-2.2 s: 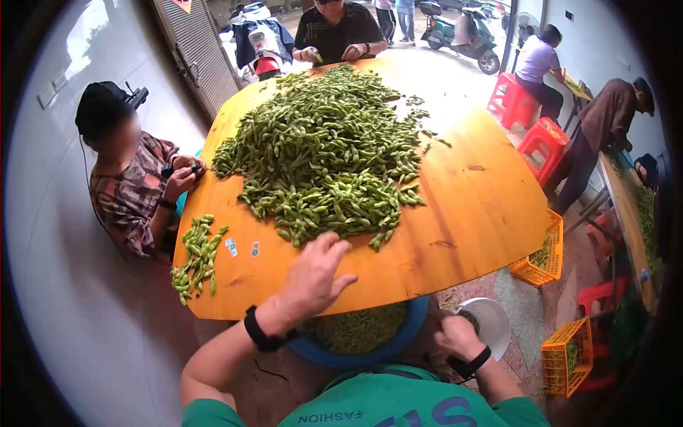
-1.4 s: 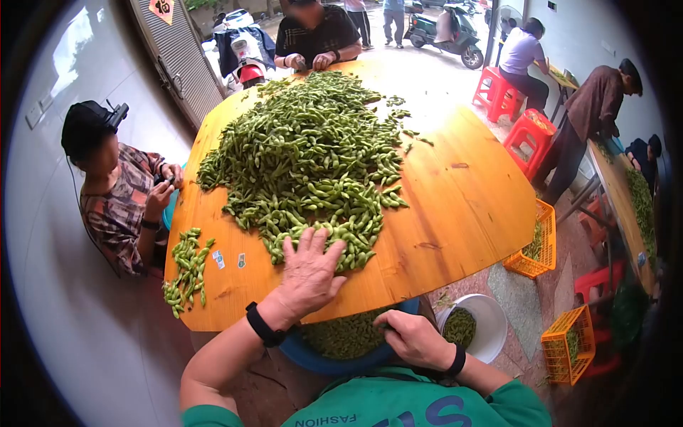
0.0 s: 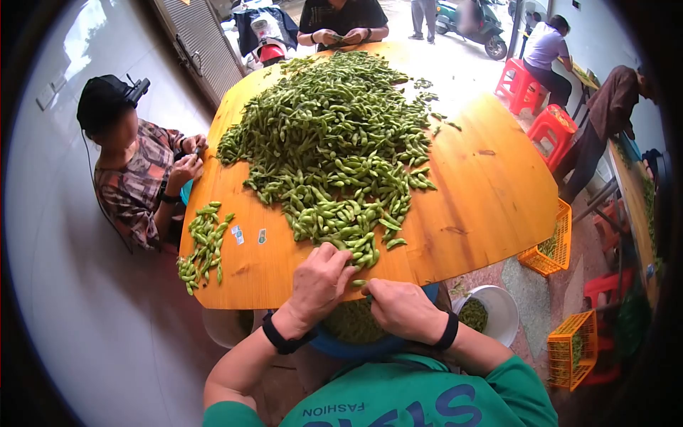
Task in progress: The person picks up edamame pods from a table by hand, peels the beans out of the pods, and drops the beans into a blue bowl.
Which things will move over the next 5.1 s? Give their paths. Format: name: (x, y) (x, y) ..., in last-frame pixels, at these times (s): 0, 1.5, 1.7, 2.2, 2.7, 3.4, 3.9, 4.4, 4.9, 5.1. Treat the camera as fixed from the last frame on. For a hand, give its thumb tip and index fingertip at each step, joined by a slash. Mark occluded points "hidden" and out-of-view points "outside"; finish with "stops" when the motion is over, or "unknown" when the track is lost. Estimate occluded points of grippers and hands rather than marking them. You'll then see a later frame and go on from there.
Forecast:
green edamame pod: (359, 283) (361, 317) (361, 316) (363, 318) (364, 320) (361, 318) (360, 317) (361, 321) (366, 325) hidden
left hand: (351, 265)/(349, 258) (356, 321)/(354, 320) (356, 321)/(354, 322) (359, 321)/(356, 323) (359, 323)/(355, 323) (361, 323)/(356, 314) (352, 317)/(357, 318) (352, 315)/(359, 319) (363, 321)/(371, 329) (353, 325)/(346, 320)
right hand: (374, 301)/(375, 295) (372, 317)/(369, 310) (373, 319)/(371, 311) (375, 321)/(373, 311) (374, 320)/(371, 314) (371, 315)/(369, 314) (362, 321)/(367, 314) (367, 322)/(366, 316) (370, 330)/(376, 326) (428, 316)/(432, 314)

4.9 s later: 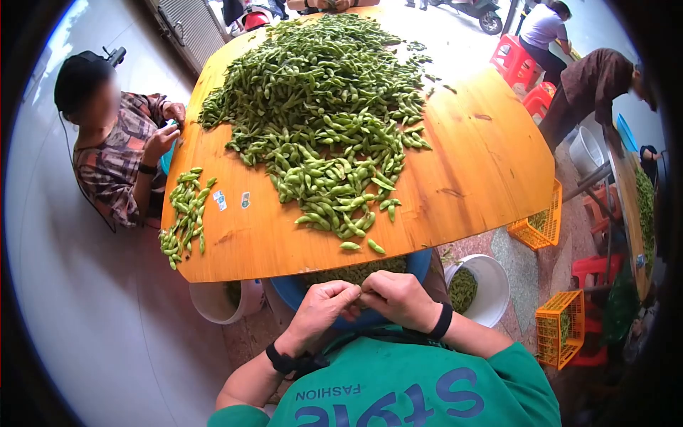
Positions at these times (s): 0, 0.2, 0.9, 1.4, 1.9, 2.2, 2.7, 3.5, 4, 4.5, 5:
green edamame pod: (350, 246) (350, 246) (353, 256) (361, 266) (361, 266) (361, 271) (373, 271) (362, 284) (358, 285) (365, 289) (370, 297)
left hand: (357, 289)/(364, 298) (345, 293)/(338, 289) (349, 262)/(345, 255) (356, 272)/(352, 264) (357, 273)/(353, 265) (354, 270)/(357, 266) (352, 249)/(350, 239) (360, 293)/(355, 285) (352, 285)/(356, 290) (361, 284)/(366, 294) (363, 295)/(369, 299)
right hand: (364, 299)/(371, 295) (424, 284)/(429, 282) (382, 269)/(378, 250) (371, 271)/(368, 262) (370, 268)/(370, 259) (370, 274)/(365, 272) (386, 272)/(384, 268) (373, 288)/(370, 284) (363, 291)/(364, 287) (368, 297)/(374, 291) (373, 299)/(378, 293)

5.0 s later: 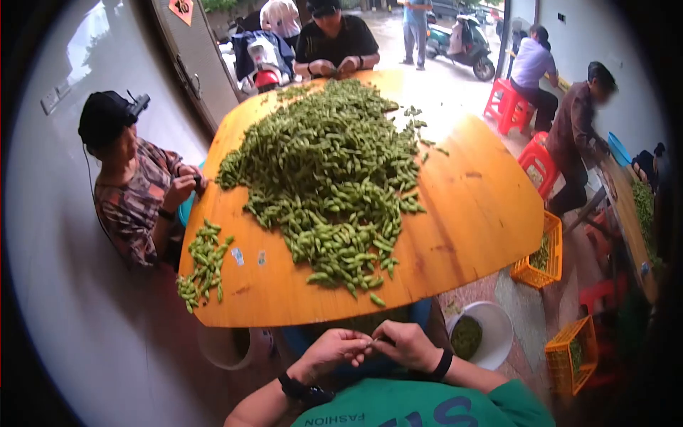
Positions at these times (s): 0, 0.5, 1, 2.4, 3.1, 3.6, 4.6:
green edamame pod: (377, 300) (377, 300) (360, 309) (362, 319) (360, 331) (364, 330) (357, 333)
left hand: (366, 340)/(372, 344) (364, 309)/(365, 299) (358, 309)/(357, 309) (362, 325)/(361, 323) (357, 335)/(356, 331) (363, 339)/(360, 330) (359, 334)/(360, 340)
right hand: (375, 343)/(379, 338) (463, 329)/(466, 320) (387, 320)/(383, 313) (373, 322)/(371, 318) (367, 333)/(366, 326) (369, 333)/(366, 329) (366, 335)/(371, 337)

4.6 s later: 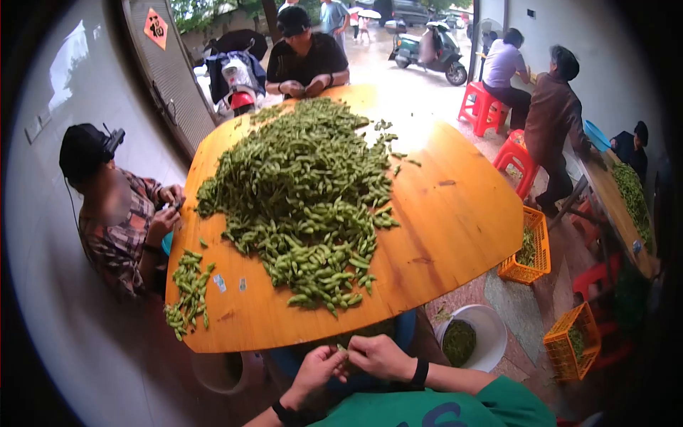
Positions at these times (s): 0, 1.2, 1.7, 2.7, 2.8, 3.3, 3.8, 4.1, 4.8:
green edamame pod: (343, 350) (349, 353) (345, 354) (348, 352) (347, 351) (415, 337) hidden hidden hidden
green edamame pod: (332, 310) (332, 310) (332, 310) (332, 310) (332, 310) (332, 310) (324, 305) (325, 321) (344, 338)
left hand: (344, 351)/(346, 357) (349, 357)/(350, 357) (347, 354)/(348, 350) (344, 357)/(351, 348) (344, 357)/(352, 348) (335, 359)/(335, 354) (327, 311)/(316, 312) (322, 327)/(317, 324) (340, 345)/(337, 343)
right hand: (351, 352)/(356, 353) (352, 350)/(353, 350) (350, 351)/(354, 349) (357, 349)/(360, 346) (356, 348)/(361, 346) (420, 337)/(420, 333) (411, 339)/(405, 333) (364, 338)/(358, 332) (352, 341)/(347, 341)

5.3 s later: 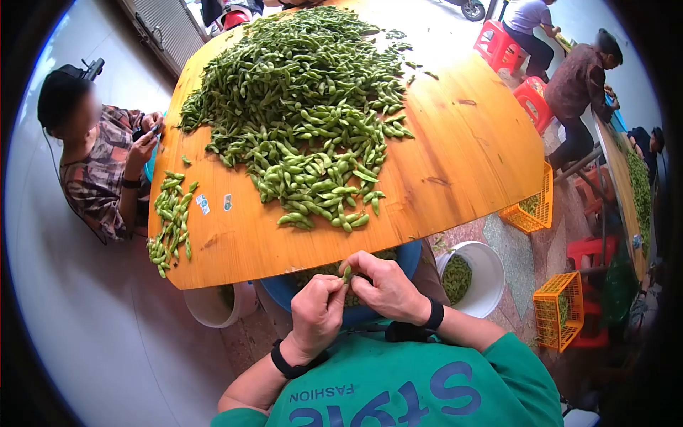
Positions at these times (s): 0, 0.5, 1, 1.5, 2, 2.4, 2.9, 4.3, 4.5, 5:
green edamame pod: (347, 274) (345, 283) (343, 285) (338, 288) (342, 284) (340, 288) (342, 294) (403, 287) hidden hidden
left hand: (343, 285)/(337, 284) (340, 295)/(337, 291) (341, 292)/(338, 288) (327, 278)/(338, 283) (332, 283)/(339, 286) (331, 283)/(338, 283) (337, 285)/(347, 291) (328, 293)/(326, 286) (345, 267)/(337, 249) (323, 224)/(321, 219)
right hand: (355, 276)/(349, 272) (353, 287)/(347, 286) (347, 289)/(344, 292) (348, 290)/(345, 292) (345, 287)/(344, 282) (344, 292)/(343, 283) (345, 294)/(344, 285) (411, 282)/(414, 277) (455, 280)/(461, 265) (393, 283)/(385, 275)

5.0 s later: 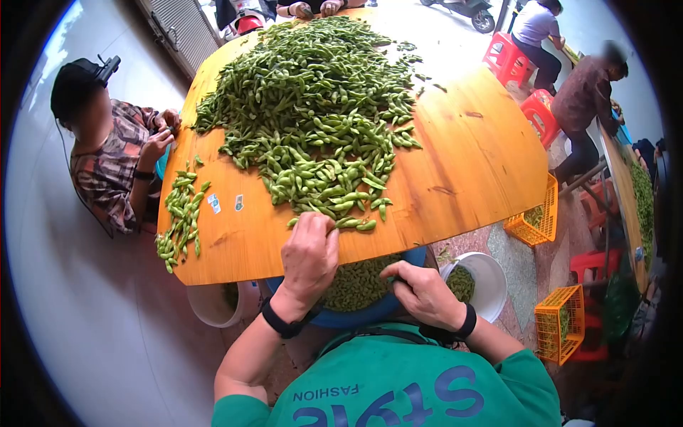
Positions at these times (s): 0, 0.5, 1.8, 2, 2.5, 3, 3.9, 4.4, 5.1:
green edamame pod: (323, 219) (350, 268) (349, 285) (350, 285) (346, 285) (344, 284) (347, 273) (338, 267) (349, 257)
left hand: (332, 227)/(331, 222) (348, 278)/(344, 271) (345, 294)/(343, 288) (346, 294)/(345, 290) (339, 286)/(343, 287) (334, 282)/(343, 286) (342, 274)/(342, 267) (320, 257)/(321, 250) (342, 266)/(339, 258)
right hand: (396, 286)/(389, 278) (365, 278)/(359, 275) (356, 287)/(354, 284) (355, 286)/(354, 289) (351, 285)/(350, 289) (347, 286)/(348, 288) (351, 274)/(356, 284) (356, 267)/(357, 276) (351, 259)/(354, 257)

